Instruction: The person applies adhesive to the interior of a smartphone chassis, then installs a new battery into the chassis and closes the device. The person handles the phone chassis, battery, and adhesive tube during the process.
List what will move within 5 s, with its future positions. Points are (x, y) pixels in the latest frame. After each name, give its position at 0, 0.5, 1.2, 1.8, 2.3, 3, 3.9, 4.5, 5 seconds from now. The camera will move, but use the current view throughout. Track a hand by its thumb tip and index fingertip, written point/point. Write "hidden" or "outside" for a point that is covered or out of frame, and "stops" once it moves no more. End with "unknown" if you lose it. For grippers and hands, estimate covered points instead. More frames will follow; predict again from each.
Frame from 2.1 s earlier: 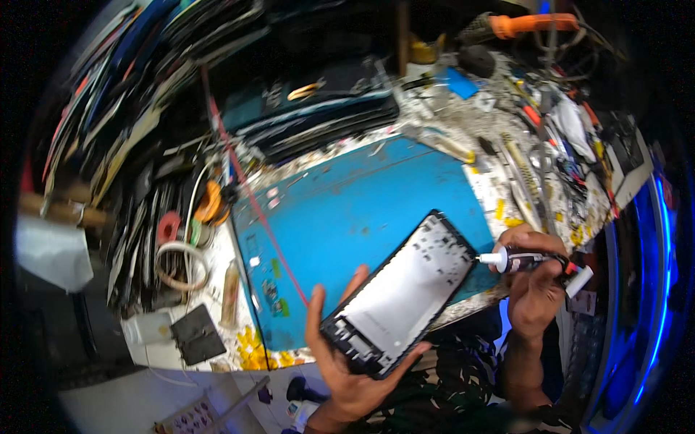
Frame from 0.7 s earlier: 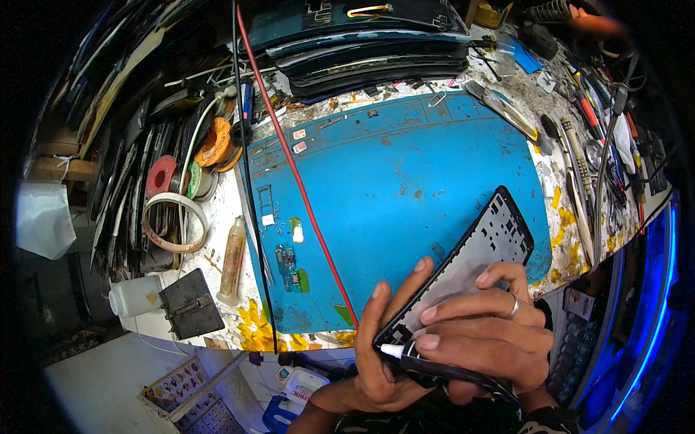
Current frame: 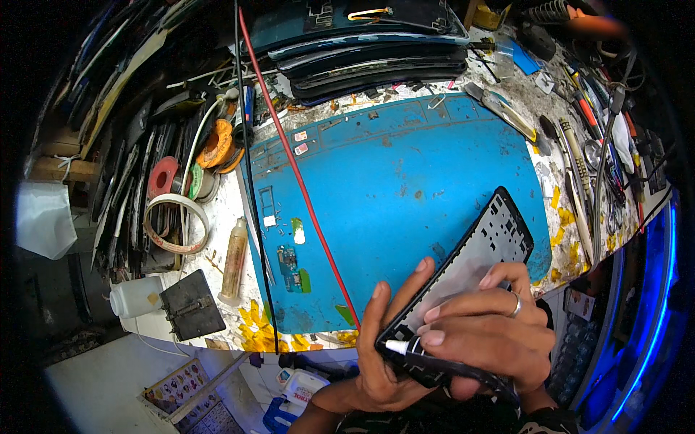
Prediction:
black adhesive tube with white nozzle: (454, 368) (453, 368) (454, 368) (463, 358) (464, 359) (461, 365) (472, 351) (471, 356) (477, 348)
left hand: (461, 351)/(382, 279) (465, 356)/(379, 280) (473, 380)/(375, 284) (470, 368)/(377, 285) (467, 364)/(372, 286) (470, 373)/(370, 286) (468, 359)/(370, 287) stops
right hand: (431, 399)/(424, 346) (429, 398)/(425, 341) (434, 401)/(428, 339) (437, 394)/(431, 336) (438, 394)/(429, 336) (438, 391)/(432, 333) (446, 390)/(441, 328) (450, 388)/(441, 329) (452, 386)/(446, 324)

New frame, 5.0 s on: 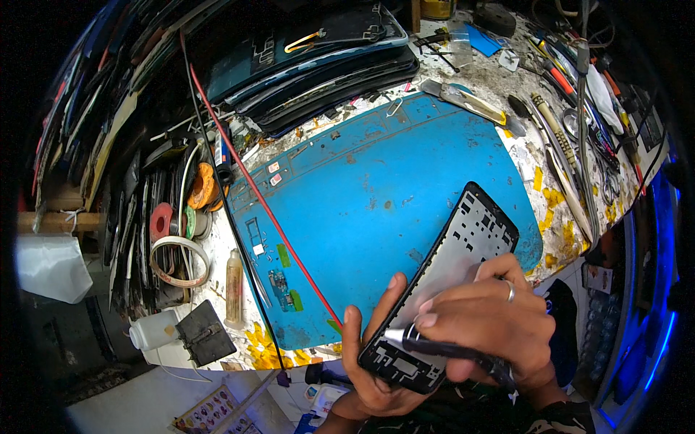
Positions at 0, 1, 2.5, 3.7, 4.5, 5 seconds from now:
black adhesive tube with white nozzle: (455, 350) (460, 345) (467, 330) (470, 328) (476, 317) (476, 317)
left hand: (466, 357)/(347, 304) (462, 358)/(343, 306) (421, 375)/(315, 301) (452, 361)/(349, 305) (371, 366)/(383, 279) (458, 355)/(414, 290)
right hand: (429, 390)/(423, 329) (440, 351)/(422, 322) (439, 345)/(432, 305) (445, 336)/(441, 296) (446, 331)/(447, 288) (445, 332)/(446, 286)

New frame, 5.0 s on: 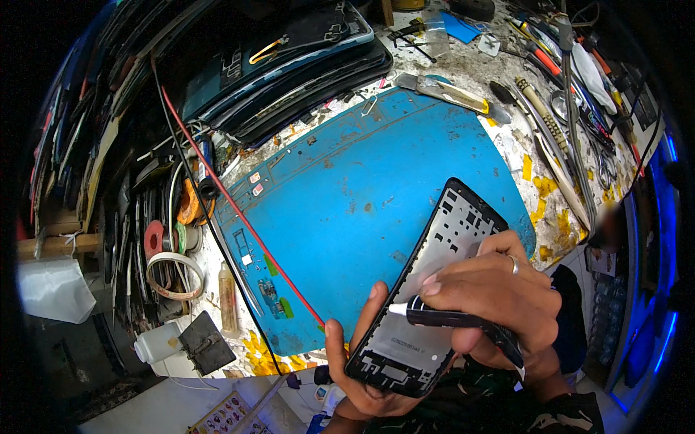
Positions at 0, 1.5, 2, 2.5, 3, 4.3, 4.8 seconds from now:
black phone chassis with silver plate: (429, 285) (428, 286) (428, 287) (428, 287) (428, 288) (423, 310) (424, 310)
black adhesive tube with white nozzle: (462, 320) (473, 300) (474, 296) (470, 305) (476, 291) (459, 333) (462, 328)
left hand: (454, 354)/(403, 291) (457, 345)/(415, 283) (453, 348)/(412, 284) (456, 350)/(415, 285) (468, 354)/(424, 283) (303, 344)/(390, 294) (295, 345)/(383, 296)
right hand: (431, 335)/(427, 289) (437, 326)/(436, 279) (440, 321)/(438, 272) (438, 324)/(436, 273) (447, 307)/(448, 263) (437, 364)/(424, 316) (440, 358)/(430, 309)

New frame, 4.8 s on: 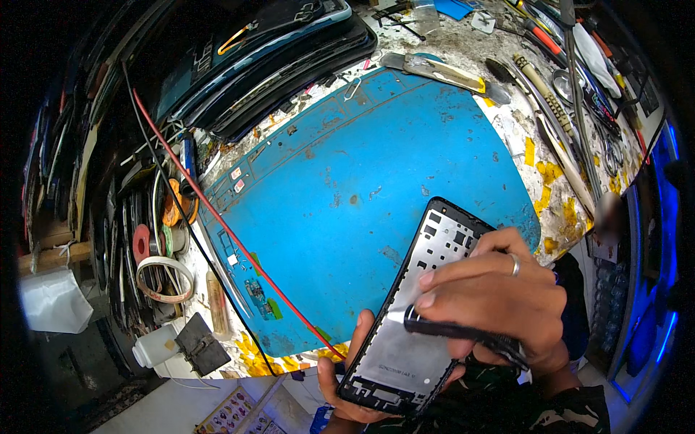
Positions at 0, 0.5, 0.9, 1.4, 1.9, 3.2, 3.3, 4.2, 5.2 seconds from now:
black adhesive tube with white nozzle: (460, 332) (460, 327) (460, 330) (463, 323) (467, 319) (473, 304) (468, 313) (477, 297) (474, 299)
left hand: (286, 347)/(375, 294) (289, 345)/(385, 291) (291, 346)/(386, 291) (299, 349)/(388, 293) (284, 363)/(377, 291) unknown
right hand: (436, 366)/(426, 310) (429, 367)/(424, 311) (431, 364)/(428, 308) (437, 354)/(432, 301) (436, 358)/(432, 301) (444, 332)/(443, 281) (443, 338)/(442, 287) (446, 329)/(445, 279) (446, 331)/(447, 279)

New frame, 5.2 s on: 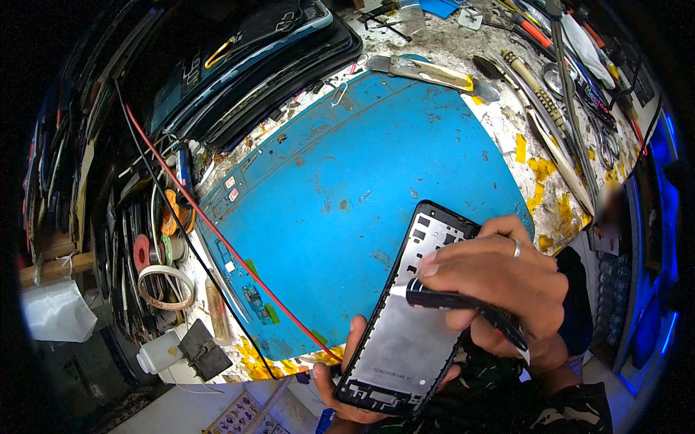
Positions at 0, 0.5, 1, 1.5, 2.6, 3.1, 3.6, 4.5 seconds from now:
black adhesive tube with white nozzle: (464, 302) (474, 282) (472, 293) (474, 287) (472, 284) (475, 274) stops
right hand: (435, 334)/(436, 282) (442, 315)/(446, 264) (445, 329)/(439, 273) (440, 320)/(439, 268) (442, 318)/(442, 264) (443, 311)/(445, 255) stops

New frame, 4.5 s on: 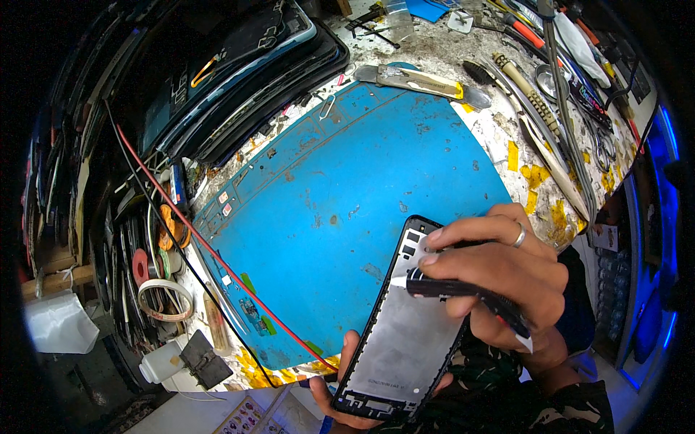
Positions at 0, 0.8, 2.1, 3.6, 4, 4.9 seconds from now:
black adhesive tube with white nozzle: (466, 289) (470, 274) (470, 278) (470, 272) (474, 264) (474, 260)
left hand: (314, 342)/(379, 308) (296, 342)/(382, 308) (302, 359)/(374, 323) (282, 347)/(377, 323) (280, 348)/(383, 318) (310, 357)/(373, 319)
right hand: (435, 322)/(439, 267) (437, 310)/(444, 252) (430, 308)/(437, 257) (435, 291)/(444, 247) (435, 292)/(444, 245) (437, 285)/(447, 237)

